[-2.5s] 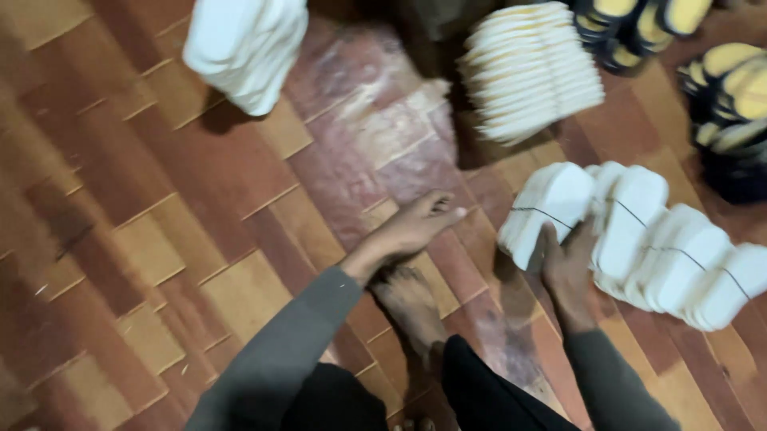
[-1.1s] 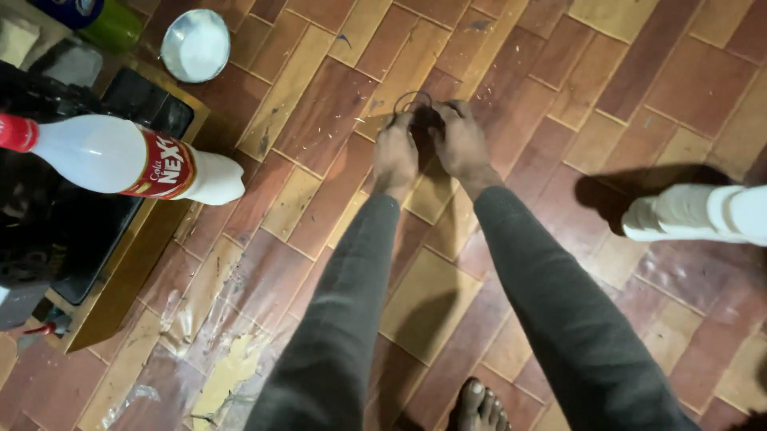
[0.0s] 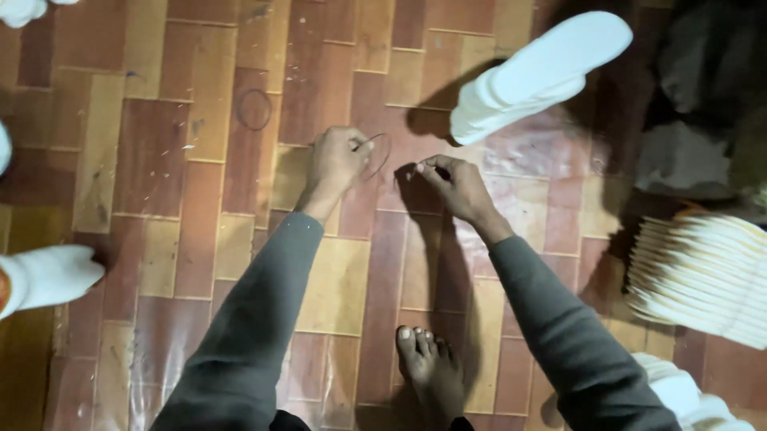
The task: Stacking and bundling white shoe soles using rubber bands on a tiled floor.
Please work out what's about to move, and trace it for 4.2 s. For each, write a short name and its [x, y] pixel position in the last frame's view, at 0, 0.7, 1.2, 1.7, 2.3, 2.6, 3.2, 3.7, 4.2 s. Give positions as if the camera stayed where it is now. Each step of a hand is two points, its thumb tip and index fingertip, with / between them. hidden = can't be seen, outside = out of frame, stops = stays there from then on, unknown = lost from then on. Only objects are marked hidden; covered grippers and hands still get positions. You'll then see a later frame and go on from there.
tall stack of white soles: [551, 66] [555, 67] [553, 78] [570, 147] [605, 158] [587, 198] [567, 268] [573, 307] [598, 297]
black rubber band: [415, 168] [538, 163] [538, 122] [562, 152] [595, 195] [614, 220] [626, 235] [639, 250] [630, 251]
left hand: [371, 143]/[372, 141] [552, 71]/[535, 64] [557, 82]/[528, 92] [617, 170]/[557, 174] [660, 191]/[552, 153] [591, 248]/[570, 219] [550, 324]/[563, 265] [551, 345]/[543, 254] [567, 341]/[565, 234]
right hand: [419, 166]/[417, 167] [547, 162]/[536, 157] [546, 121]/[521, 123] [563, 178]/[541, 183] [589, 192]/[575, 190] [619, 224]/[599, 224] [576, 226]/[548, 219] [679, 255]/[627, 233] [697, 294]/[677, 281]

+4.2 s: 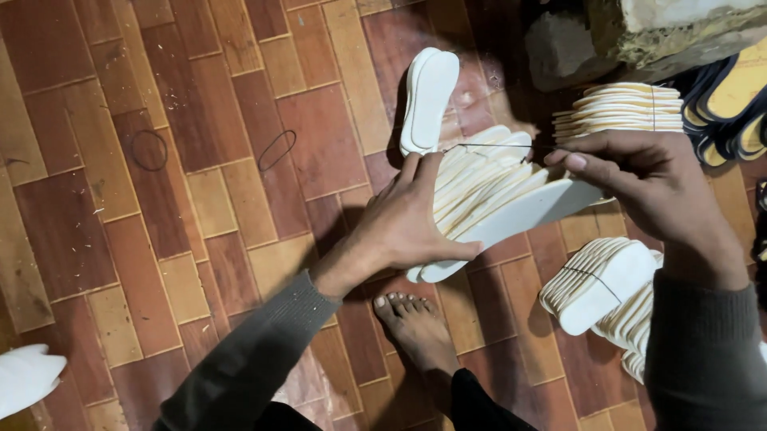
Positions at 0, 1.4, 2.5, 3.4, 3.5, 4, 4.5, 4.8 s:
tall stack of white soles: [497, 201] [517, 195] [525, 198] [537, 241] stops
short stack of white soles: [428, 101] [428, 101] [428, 101] [428, 101] [428, 101] [425, 106] [382, 140] [412, 132]
black rubber band: [491, 146] [497, 243] hidden [525, 259] stops
black rubber band: [277, 150] [277, 150] [277, 150] [277, 150] [277, 150] [290, 150] [352, 104] [378, 114]
left hand: [478, 252]/[448, 155] [503, 253]/[463, 167] [504, 246]/[486, 164] [468, 198]/[474, 199] [401, 166]/[404, 161] [283, 161]/[279, 162] [347, 117]/[350, 115] [368, 148]/[369, 140]
right hand: [565, 163]/[549, 158] [524, 209]/[538, 156] [553, 223]/[579, 168] [509, 197]/[535, 168] [460, 144]/[478, 133] [396, 109]/[435, 108] [365, 167]/[388, 135] [394, 142]/[420, 124]

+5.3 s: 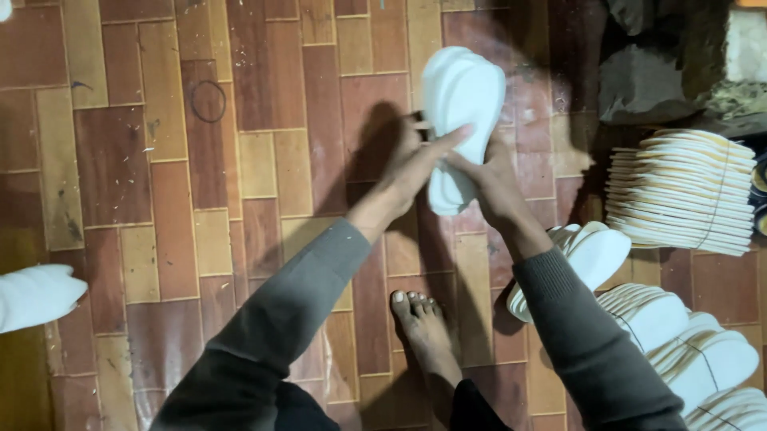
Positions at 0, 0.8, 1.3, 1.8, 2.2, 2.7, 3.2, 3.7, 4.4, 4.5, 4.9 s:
short stack of white soles: [461, 123] [418, 156] [438, 190] [430, 210] [436, 165] [406, 142] [392, 150] [403, 165] [412, 126] stops
black rubber band: hidden hidden hidden [442, 165] [430, 147] [396, 136] [381, 146] [403, 163] hidden hidden hidden
left hand: [479, 126]/[437, 113] [431, 164]/[420, 143] [449, 208]/[453, 146] [462, 225]/[451, 162] [448, 154]/[421, 130] [408, 139]/[389, 118] [400, 147]/[381, 121] [401, 160]/[378, 145] [237, 104]/[235, 104] [178, 102]/[183, 105] [77, 71]/[87, 79]
right hand: [435, 146]/[458, 127] [433, 148]/[424, 142] [477, 152]/[470, 160] [460, 200]/[447, 194] [451, 155]/[451, 146] [429, 145]/[433, 136] [402, 146]/[402, 127] [399, 156]/[402, 150] [255, 124]/[249, 116] [237, 127]/[227, 116] [232, 121]/[239, 115]

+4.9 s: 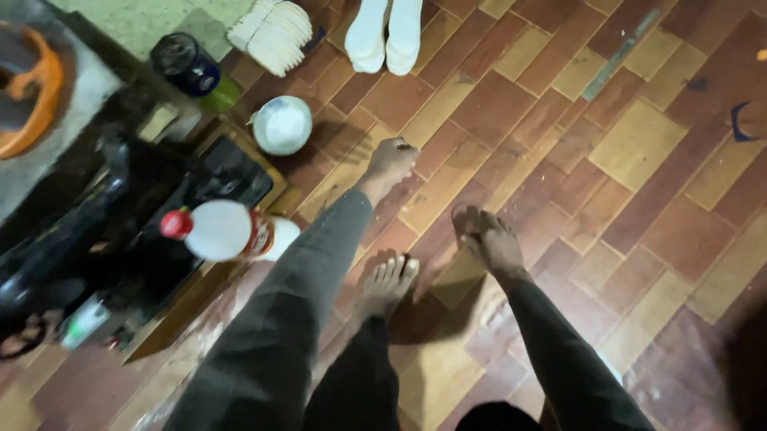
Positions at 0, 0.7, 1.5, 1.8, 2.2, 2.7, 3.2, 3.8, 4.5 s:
small stack of white soles: [404, 34] [404, 34] [406, 58] [409, 76] [469, 113] [604, 199] [669, 348] [627, 426] [607, 393]
black rubber band: [465, 218] hidden hidden hidden hidden hidden hidden hidden [702, 414]
left hand: [417, 153]/[415, 158] [398, 36]/[393, 36] [392, 51]/[376, 46] [396, 56]/[390, 62] [479, 84]/[463, 94] [662, 193]/[608, 182] [746, 383]/[690, 343] [623, 423]/[670, 416] [601, 407]/[652, 368]
right hand: [464, 240]/[469, 235] [424, 21]/[423, 36] [398, 41]/[393, 47] [402, 54]/[403, 62] [465, 101]/[462, 102] [657, 205]/[601, 204] [702, 360]/[707, 346] outside/[628, 430] outside

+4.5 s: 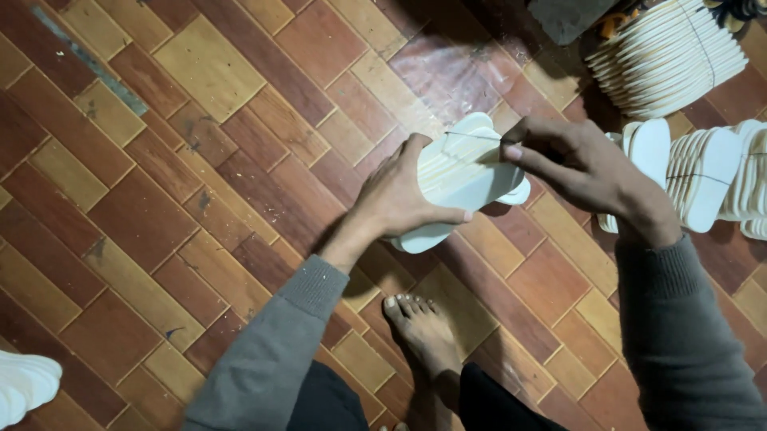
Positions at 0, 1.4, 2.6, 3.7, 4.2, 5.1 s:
short stack of white soles: [515, 192] [515, 192] [515, 192] [515, 192] [515, 192] [472, 174]
small stack of white soles: [461, 180] [452, 138] [382, 204] [420, 197] [411, 194] [417, 181]
black rubber band: [472, 136] [428, 138] [392, 227] hidden hidden [421, 186]
left hand: [467, 220]/[433, 149] [473, 158]/[409, 120] [359, 174]/[354, 153] [408, 231]/[414, 163] [403, 234]/[403, 172] [418, 155]/[381, 173]
right hand: [508, 156]/[497, 158] [476, 181]/[477, 166] [387, 242]/[404, 178] [422, 240]/[445, 157] [382, 200]/[388, 149] [458, 182]/[473, 157]

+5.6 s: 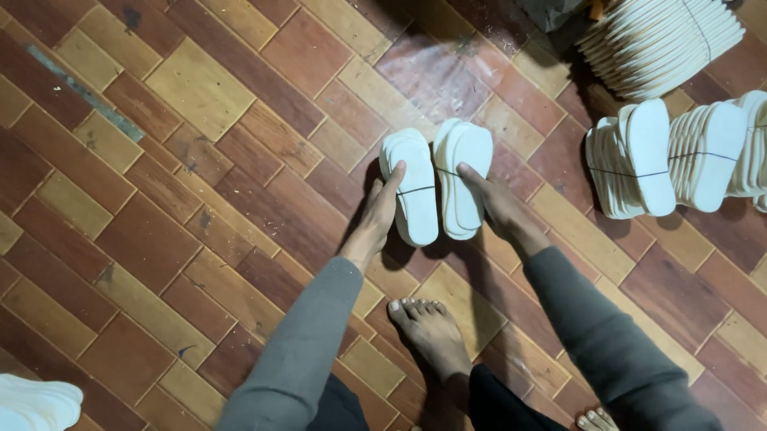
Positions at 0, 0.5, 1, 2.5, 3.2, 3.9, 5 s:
tall stack of white soles: [632, 158] [632, 158] [632, 158] [632, 158] [618, 187] [634, 190] [634, 190]
short stack of white soles: [463, 177] [524, 160] [575, 175] [571, 170] stops
small stack of white soles: [409, 186] [478, 159] [529, 168] [547, 163] [558, 141] [572, 143] [572, 143]
banded bundle of white soles: [705, 156] [705, 156] [705, 156] [705, 156] [705, 156] [703, 162] [655, 205]
black rubber band: [632, 175] [632, 175] [632, 175] [632, 175] [607, 193] [629, 201] [629, 201]
black rubber band: [449, 172] [512, 157] [567, 175] [572, 167] stops
black rubber band: [415, 190] [480, 159] [528, 172] [549, 167] [557, 140] [572, 142] [572, 142]
left hand: [407, 159]/[381, 179] [500, 146]/[446, 146] [552, 169]/[505, 154] [586, 171]/[528, 152] [575, 135]/[544, 123] [759, 202]/[701, 175] [654, 241]/[695, 211]
right hand: [445, 157]/[447, 171] [512, 138]/[522, 151] [566, 156]/[566, 172] [628, 189]/[640, 188] [647, 156]/[629, 178] [708, 165]/[697, 178] outside

